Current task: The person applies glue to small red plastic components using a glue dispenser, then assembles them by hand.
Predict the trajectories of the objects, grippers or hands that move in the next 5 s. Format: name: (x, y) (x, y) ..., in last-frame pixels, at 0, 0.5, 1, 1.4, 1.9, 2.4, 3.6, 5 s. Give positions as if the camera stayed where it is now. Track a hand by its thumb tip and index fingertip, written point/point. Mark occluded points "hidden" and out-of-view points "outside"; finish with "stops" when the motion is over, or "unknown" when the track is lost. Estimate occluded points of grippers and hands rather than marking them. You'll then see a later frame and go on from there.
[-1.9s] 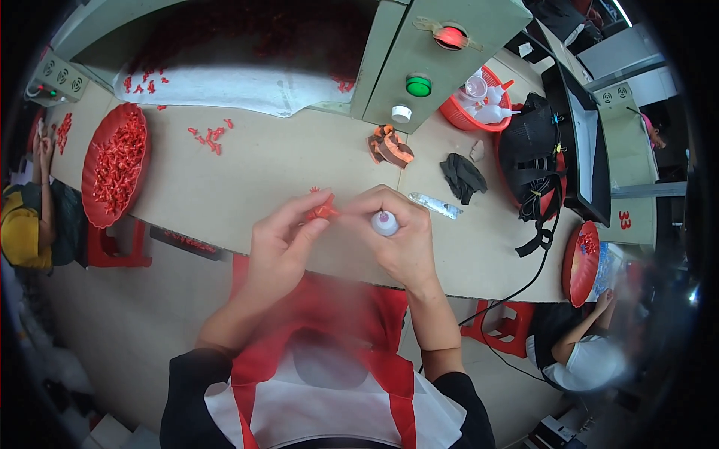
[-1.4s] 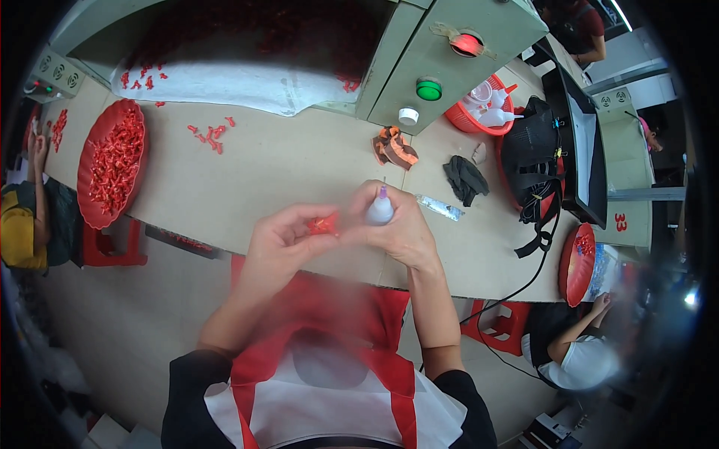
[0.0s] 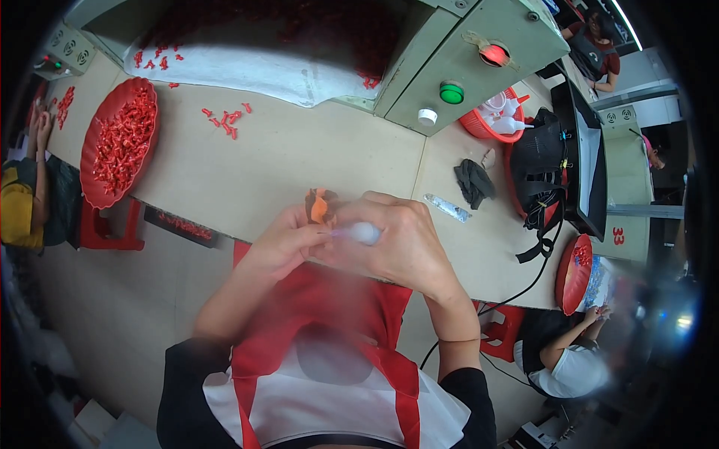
white glue bottle with purple nozzle: (362, 233) (372, 253) (441, 189) (435, 191) (430, 188) (420, 194) (394, 257) (432, 180)
orange and brown striped cloth: (320, 205) (332, 228) (425, 154) (426, 154) (426, 157) (351, 187) (354, 227) (433, 150)
red plastic figure component: (321, 213) (323, 209) (324, 206) (326, 208) (325, 209) (325, 212) hidden (331, 200)
left hand: (319, 226)/(334, 208) (335, 252)/(349, 243) (307, 190)/(341, 200) (305, 192)/(340, 198) (306, 193)/(341, 202) (309, 195)/(342, 196) (363, 251)/(374, 217) (340, 211)/(339, 185)
right hand: (340, 247)/(348, 223) (372, 258)/(363, 247) (421, 177)/(430, 170) (419, 178)/(426, 174) (419, 177)/(425, 171) (379, 197)/(377, 185) (380, 257)/(361, 244) (423, 173)/(431, 163)

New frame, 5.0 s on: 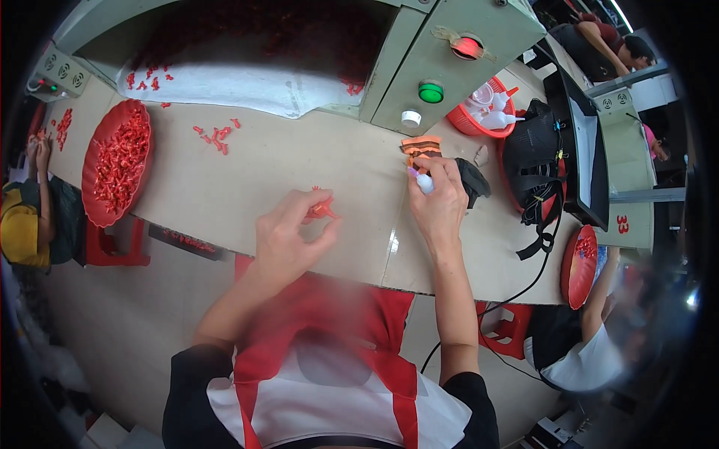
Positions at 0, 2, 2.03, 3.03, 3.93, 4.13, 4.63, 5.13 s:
orange and brown striped cloth: (421, 152) (403, 169) (404, 170) (403, 175) stops
red plastic figure component: (320, 209) (315, 192) (303, 186) (308, 184) (306, 185) (306, 184) (225, 153) (230, 146)
left hand: (331, 220)/(327, 194) (303, 198)/(322, 184) (294, 190)/(319, 179) (279, 174)/(315, 169) (276, 179)/(308, 171) (275, 178)/(304, 172) (221, 170)/(209, 150) (124, 166)/(113, 158)

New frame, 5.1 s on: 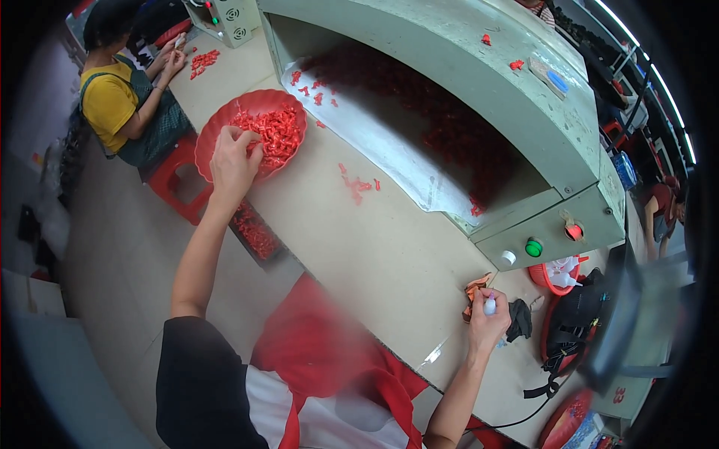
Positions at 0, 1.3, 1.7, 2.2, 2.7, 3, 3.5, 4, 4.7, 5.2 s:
white glue bottle with purple nozzle: (490, 305) (325, 180) (262, 155) (249, 139) (418, 279) (481, 353) (470, 387) (461, 379) stops
red plastic figure component: hidden (300, 249) (267, 263) (302, 256) (337, 249) (433, 300) (440, 316) (435, 311) stops
left hand: (258, 147)/(253, 134) (286, 249)/(307, 233) (257, 272)/(277, 257) (215, 201)/(228, 188) (332, 259)/(348, 236) (419, 296)/(436, 288) (434, 313)/(446, 301) (428, 315)/(442, 303) stops
right hand: (481, 291)/(483, 293) (320, 182)/(319, 173) (272, 152)/(269, 149) (260, 158)/(268, 152) (413, 280)/(420, 280) (470, 348)/(494, 335) (455, 378)/(481, 370) (446, 365)/(473, 360) (440, 364)/(467, 357) (436, 364)/(464, 356)

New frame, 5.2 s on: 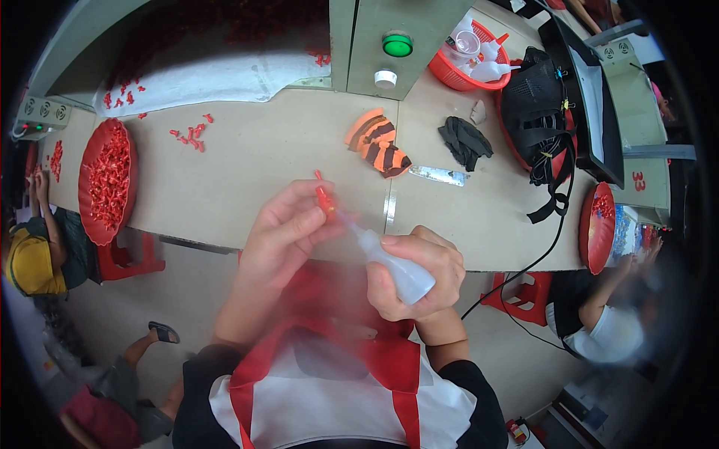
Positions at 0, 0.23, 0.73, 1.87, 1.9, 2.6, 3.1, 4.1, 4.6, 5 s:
white glue bottle with purple nozzle: (400, 271) (401, 272) (400, 273) (399, 273) (399, 273) (353, 180) (349, 213) (358, 186) (339, 187) (336, 184)
red plastic figure component: (325, 201) (325, 202) (323, 203) (323, 203) (322, 203) (248, 193) (284, 209) (310, 197) (311, 210) (309, 220)
tiny red plastic limb piece: (318, 174) (318, 174) (318, 174) (318, 174) (318, 174) (316, 176) (279, 213) hidden hidden hidden
left hand: (316, 211)/(330, 188) (315, 210)/(329, 187) (315, 210)/(326, 186) (313, 209)/(324, 184) (311, 209)/(322, 185) (236, 198)/(250, 177) (273, 215)/(279, 192) (303, 207)/(307, 184) (302, 218)/(310, 197) (301, 213)/(321, 201)
right hand: (368, 262)/(386, 239) (366, 265)/(384, 243) (364, 265)/(383, 243) (365, 263)/(381, 243) (364, 263)/(381, 240) (340, 181)/(343, 172) (315, 219)/(308, 210) (329, 209)/(338, 201) (313, 229)/(329, 210) (311, 226)/(333, 200)

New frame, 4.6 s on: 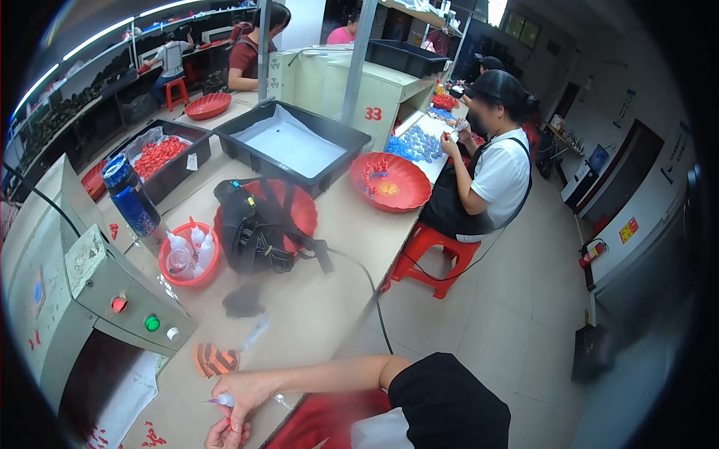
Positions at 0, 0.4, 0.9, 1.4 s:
white glue bottle with purple nozzle: (224, 400) (220, 400) (238, 374) (225, 359)
red plastic figure component: (230, 422) (235, 427) (218, 433) (216, 426)
left hand: (233, 429)/(227, 416) (229, 428)/(232, 413) (206, 445)/(208, 430) (201, 438)/(208, 418)
right hand: (239, 429)/(235, 414) (235, 429)/(230, 408) (230, 388)/(230, 375) (223, 363)/(216, 357)

